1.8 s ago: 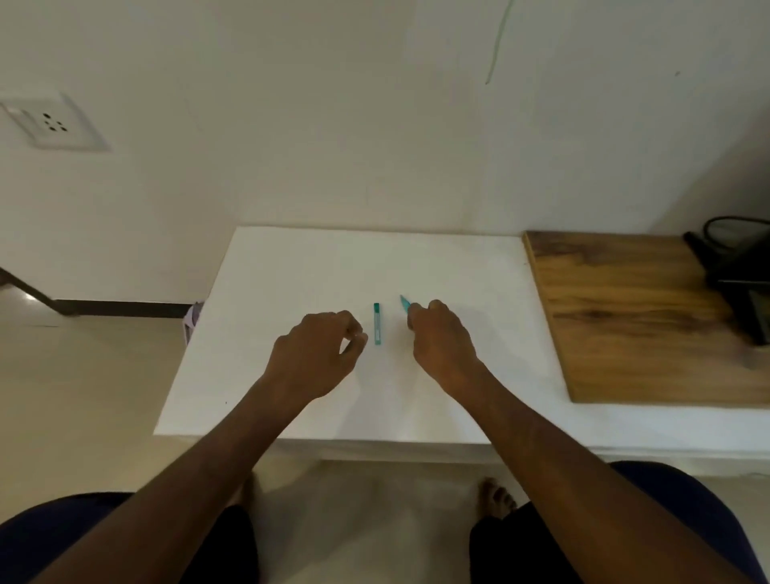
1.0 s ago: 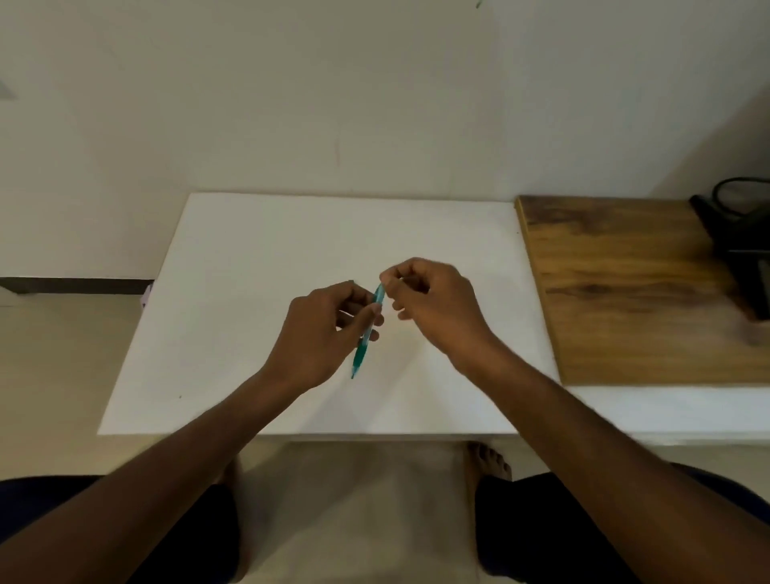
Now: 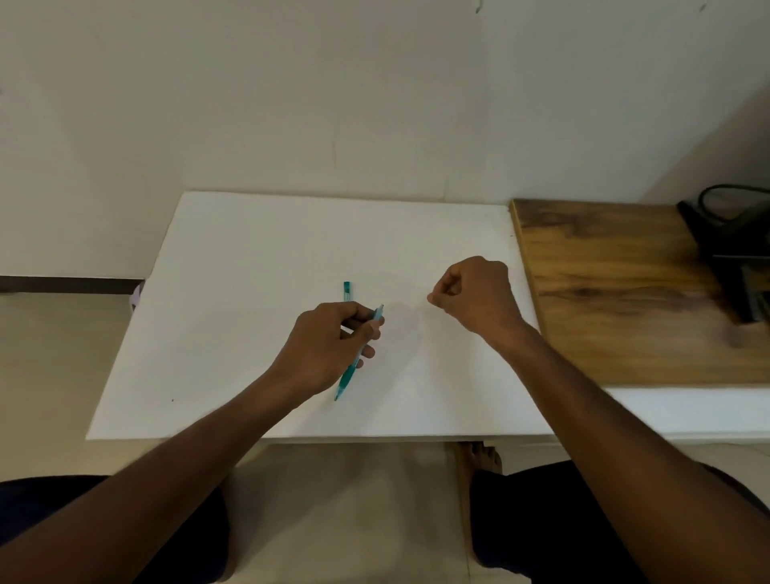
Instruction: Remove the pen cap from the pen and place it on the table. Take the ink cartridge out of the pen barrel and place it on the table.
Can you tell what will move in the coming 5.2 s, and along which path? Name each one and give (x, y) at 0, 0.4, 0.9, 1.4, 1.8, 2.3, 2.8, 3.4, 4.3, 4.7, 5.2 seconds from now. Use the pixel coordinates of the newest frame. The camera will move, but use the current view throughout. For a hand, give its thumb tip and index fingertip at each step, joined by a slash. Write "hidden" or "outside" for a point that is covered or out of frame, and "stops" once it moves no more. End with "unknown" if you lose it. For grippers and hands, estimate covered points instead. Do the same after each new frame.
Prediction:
teal mechanical pencil: (359, 353) (359, 352) (357, 343) (361, 349) (380, 358) (380, 367) stops
translucent lead refill case: (348, 300) (348, 300) (348, 300) (348, 300) (348, 300) (348, 300) (343, 304) (343, 307) (353, 323) (349, 319) (365, 325)
tiny pencil eraser: (381, 307) (381, 304) (380, 300) (402, 302) (419, 303) (438, 305) stops
dark green refill case cap: (346, 287) (346, 287) (346, 287) (346, 287) (346, 287) (346, 287) (347, 289) (354, 295) hidden hidden (418, 326)
left hand: (372, 319)/(378, 322) (376, 319)/(378, 320) (375, 309)/(373, 307) (379, 319)/(377, 315) (392, 326)/(385, 322) (391, 330)/(370, 320) (350, 312)/(331, 297) (334, 316)/(324, 307) (370, 297)/(368, 296) (363, 286)/(365, 290) (365, 293)/(367, 295)
right hand: (428, 296)/(438, 298) (431, 265)/(442, 277) (383, 298)/(382, 301) (422, 261)/(422, 261) (439, 309)/(447, 309) (444, 262)/(452, 276) (428, 267)/(441, 281) (404, 284)/(414, 296) (376, 289)/(375, 298) (421, 321)/(430, 318) (412, 281)/(422, 291)

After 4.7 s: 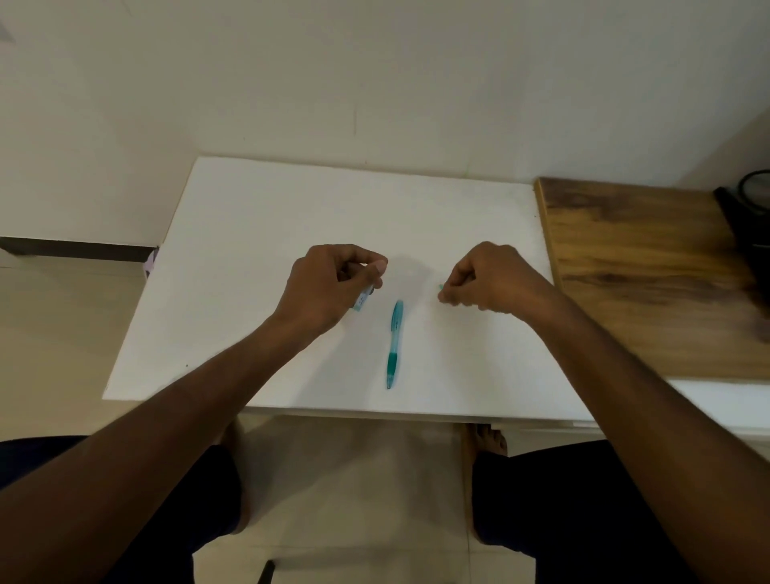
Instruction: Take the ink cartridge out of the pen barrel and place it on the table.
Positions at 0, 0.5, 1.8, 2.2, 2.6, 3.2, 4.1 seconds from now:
translucent lead refill case: (366, 293) (383, 300) (421, 244) (413, 245) (392, 262) (424, 232) (406, 247)
left hand: (382, 259)/(383, 264) (383, 267)/(385, 269) (311, 206)/(401, 213) (305, 199)/(393, 208) (300, 196)/(387, 201) (374, 204)/(375, 204) (307, 199)/(388, 210)
right hand: (439, 299)/(448, 296) (431, 257)/(442, 269) (407, 237)/(409, 238) (403, 239)/(402, 242) (387, 255)/(385, 260) (418, 225)/(412, 225) (400, 235)/(395, 241)

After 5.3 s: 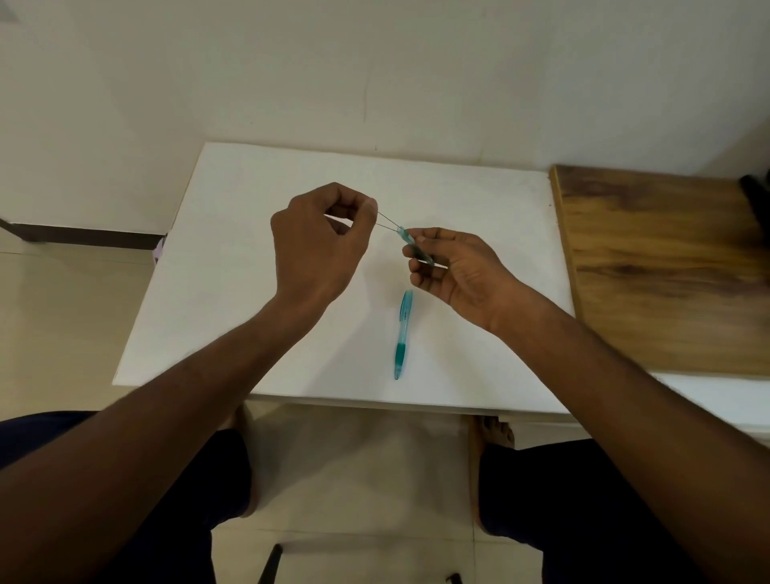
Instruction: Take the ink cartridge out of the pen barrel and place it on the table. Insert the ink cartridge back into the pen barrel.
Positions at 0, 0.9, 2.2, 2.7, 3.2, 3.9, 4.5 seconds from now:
translucent lead refill case: (416, 246) (464, 226) (470, 219) (447, 226) (442, 234) (330, 282) hidden
dark green refill case cap: (448, 293) (448, 293) hidden hidden (426, 219) hidden hidden
thin pencil lead: (387, 219) (383, 292) stops
left hand: (369, 195)/(367, 203) (388, 247)/(379, 235) (423, 197)/(427, 200) (414, 203)/(416, 210) (414, 217)/(413, 216) (331, 258)/(331, 253) (371, 272)/(361, 272)
right hand: (417, 242)/(404, 238) (462, 223)/(449, 216) (472, 214)/(461, 209) (447, 221)/(441, 215) (430, 230)/(433, 225) (412, 250)/(411, 252) (398, 305)/(414, 297)

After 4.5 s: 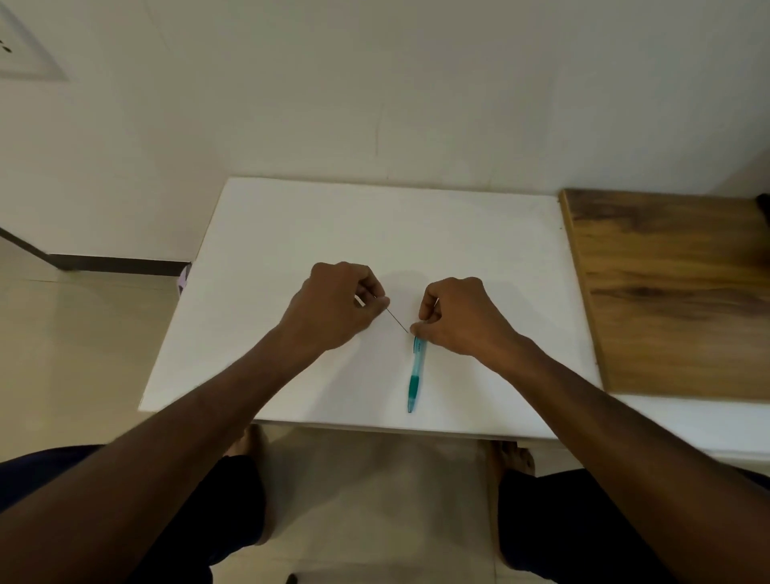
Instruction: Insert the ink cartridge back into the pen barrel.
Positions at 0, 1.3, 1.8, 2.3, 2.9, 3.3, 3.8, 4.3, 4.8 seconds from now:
teal mechanical pencil: (417, 366) (347, 300) (346, 305) (348, 309) (357, 300) (368, 282) (378, 288) (390, 285) (394, 286)
thin pencil lead: (398, 321) (383, 339) (367, 399) (379, 368) (395, 328) (422, 282) (441, 245) (434, 254) hidden
left hand: (385, 298)/(375, 298) (366, 277)/(347, 272) (365, 282)/(345, 280) (366, 286)/(348, 284) (375, 274)/(361, 283) (370, 270)/(390, 293) (389, 274)/(401, 268) (397, 274)/(408, 267) (402, 273)/(411, 263)
right hand: (412, 330)/(427, 322) (387, 374)/(383, 325) (375, 425)/(379, 391) (389, 414)/(394, 425) (401, 331)/(406, 329) (423, 291)/(418, 291) (439, 252)/(437, 252) (447, 249)/(444, 252) (426, 258)/(422, 260)

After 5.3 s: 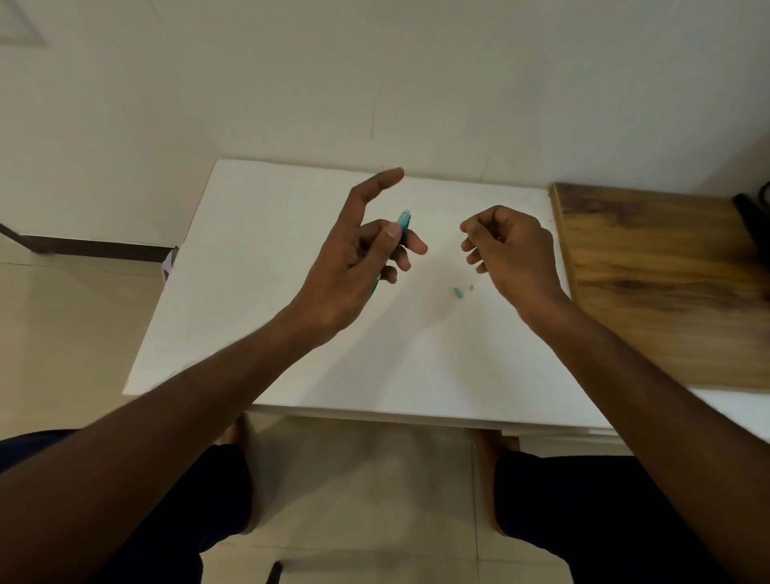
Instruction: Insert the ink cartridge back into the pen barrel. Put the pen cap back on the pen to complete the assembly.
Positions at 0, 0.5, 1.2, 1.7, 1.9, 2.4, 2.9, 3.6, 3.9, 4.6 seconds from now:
teal mechanical pencil: (390, 249) (388, 237) (386, 261) (386, 263) (385, 261) (384, 265) (380, 267) (386, 257) (385, 260) (380, 252)
small translucent teal pencil cap: (458, 293) (458, 293) (458, 293) (458, 293) (458, 293) (458, 293) (458, 293) (458, 293) (449, 275) (422, 224)
tiny pencil eraser: (470, 288) hidden hidden hidden (417, 237) (417, 242) (414, 235) (409, 225) (408, 234) hidden
left hand: (392, 226)/(395, 180) (387, 221)/(403, 203) (401, 249)/(409, 240) (397, 247)/(408, 241) (399, 245)/(405, 242) (401, 249)/(407, 246) (401, 256)/(409, 252) (398, 236)/(411, 220) (398, 241)/(407, 232) (401, 243)/(397, 236)
right hand: (476, 224)/(466, 229) (466, 279)/(474, 279) (457, 246)/(447, 248) (429, 236)/(425, 228) (422, 239)/(421, 234) (425, 238)/(421, 245) (424, 252)/(425, 257) (455, 282)/(467, 283) (459, 292)/(458, 289) (434, 224)/(426, 216)

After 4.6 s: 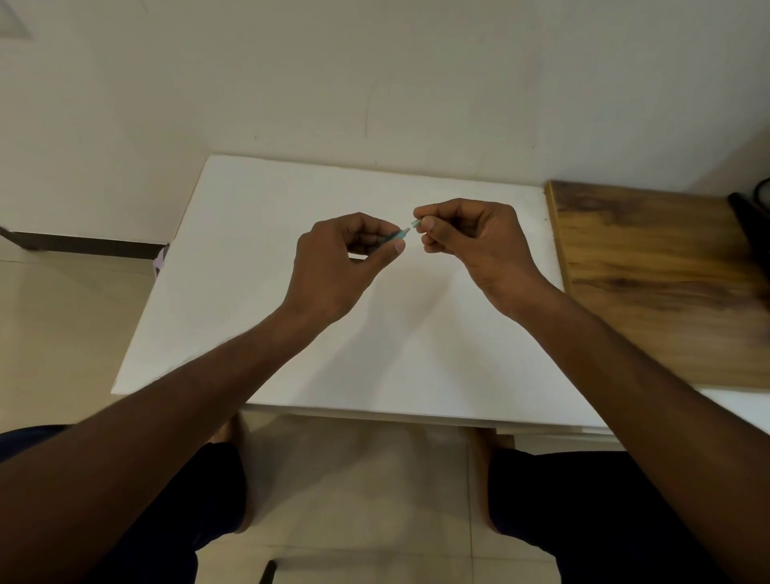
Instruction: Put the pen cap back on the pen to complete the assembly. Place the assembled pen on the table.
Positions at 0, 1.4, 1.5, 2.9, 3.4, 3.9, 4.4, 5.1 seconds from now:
teal mechanical pencil: (374, 250) (400, 253) (414, 255) (453, 228) (458, 221) (450, 228) (444, 230) (440, 238)
small translucent teal pencil cap: (416, 223) (414, 200) (421, 207) (490, 178) (493, 172) (485, 176) (477, 179) (470, 186)
left hand: (395, 241)/(391, 235) (413, 211)/(409, 213) (416, 222)/(416, 217) (393, 329)/(351, 247) (440, 284)/(407, 234) (396, 334)/(363, 250) (396, 330)/(367, 249) (399, 323)/(368, 249)
right hand: (429, 223)/(421, 214) (418, 198)/(369, 222) (425, 193)/(373, 231) (472, 171)/(474, 218) (489, 156)/(474, 215) (476, 159)/(470, 219) (461, 167)/(464, 220) (458, 175)/(461, 224)

